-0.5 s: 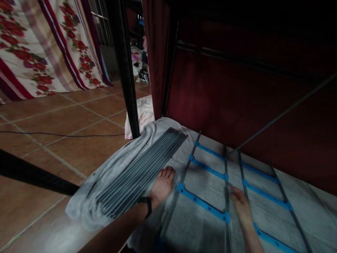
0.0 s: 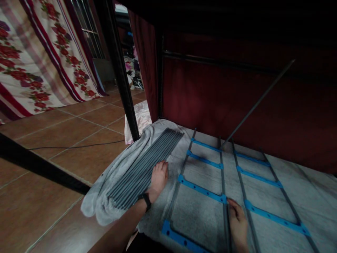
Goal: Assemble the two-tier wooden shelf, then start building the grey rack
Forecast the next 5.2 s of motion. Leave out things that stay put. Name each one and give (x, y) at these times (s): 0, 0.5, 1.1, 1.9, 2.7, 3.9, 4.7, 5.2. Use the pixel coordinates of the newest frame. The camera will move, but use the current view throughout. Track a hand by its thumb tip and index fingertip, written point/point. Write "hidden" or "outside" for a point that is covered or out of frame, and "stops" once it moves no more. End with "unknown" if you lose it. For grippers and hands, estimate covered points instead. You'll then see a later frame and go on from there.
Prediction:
grey metal rod: hidden hidden hidden (195, 151) outside outside (303, 108) (298, 109)
left hand: (164, 171)/(168, 165) (157, 169)/(158, 167) (161, 169)/(158, 166) (177, 175)/(175, 176) (173, 172)/(175, 167) (172, 176)/(173, 171) stops
right hand: (231, 208)/(228, 202) (230, 207)/(227, 201) (232, 205)/(227, 201) (232, 204)/(229, 197) (318, 228)/(313, 228) (249, 148)/(246, 158) (235, 144)/(234, 152) (236, 144)/(235, 151)

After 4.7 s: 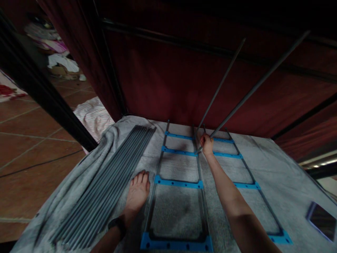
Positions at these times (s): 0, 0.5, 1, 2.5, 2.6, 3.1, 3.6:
grey metal rod: (253, 91) (247, 93) (230, 91) (221, 119) (220, 119) (224, 114) (236, 95)
left hand: (147, 181)/(148, 174) (148, 181)/(149, 174) (148, 182)/(149, 175) (150, 184)/(153, 176) stops

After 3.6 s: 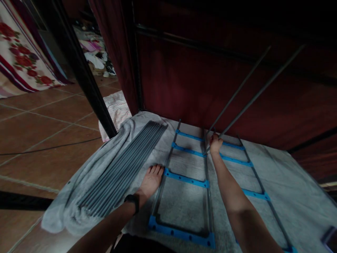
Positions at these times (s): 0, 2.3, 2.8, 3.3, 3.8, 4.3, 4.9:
grey metal rod: (254, 99) (257, 108) stops
grey rack side frame with blue brackets: (243, 178) (243, 178) (243, 178) (243, 178) (245, 177) (254, 184) (256, 185)
left hand: (159, 174)/(163, 169) (148, 165)/(154, 159) (150, 153)/(154, 149) (147, 155)/(150, 148) (159, 174)/(160, 169) (163, 181)/(164, 179) (167, 177)/(164, 174)

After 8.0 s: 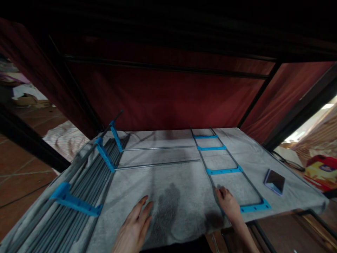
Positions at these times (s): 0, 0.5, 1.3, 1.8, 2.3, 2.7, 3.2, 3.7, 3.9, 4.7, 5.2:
grey rack side frame with blue brackets: (218, 160) (219, 161) (218, 152) (222, 162) (220, 166) (222, 166) (225, 165) (223, 166) (223, 165) (227, 165) (228, 164)
left hand: (147, 217)/(152, 203) (154, 206)/(155, 196) (155, 206)/(155, 197) (155, 206)/(155, 196) (159, 200)/(162, 192) (196, 181)/(200, 172) (214, 151)/(215, 146) (213, 150)/(212, 148) (212, 150)/(210, 149) (181, 165)/(184, 162) (181, 163)/(185, 163)

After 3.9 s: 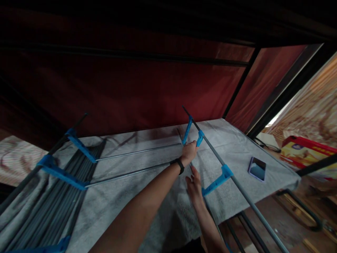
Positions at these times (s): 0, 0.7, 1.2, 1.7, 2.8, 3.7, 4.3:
left hand: (197, 148)/(196, 147) (166, 168)/(170, 164) (166, 166)/(171, 165) (167, 167)/(170, 167) (148, 152)/(151, 151) stops
right hand: (187, 177)/(191, 167) (189, 155)/(189, 158) (188, 154)/(189, 158) unknown

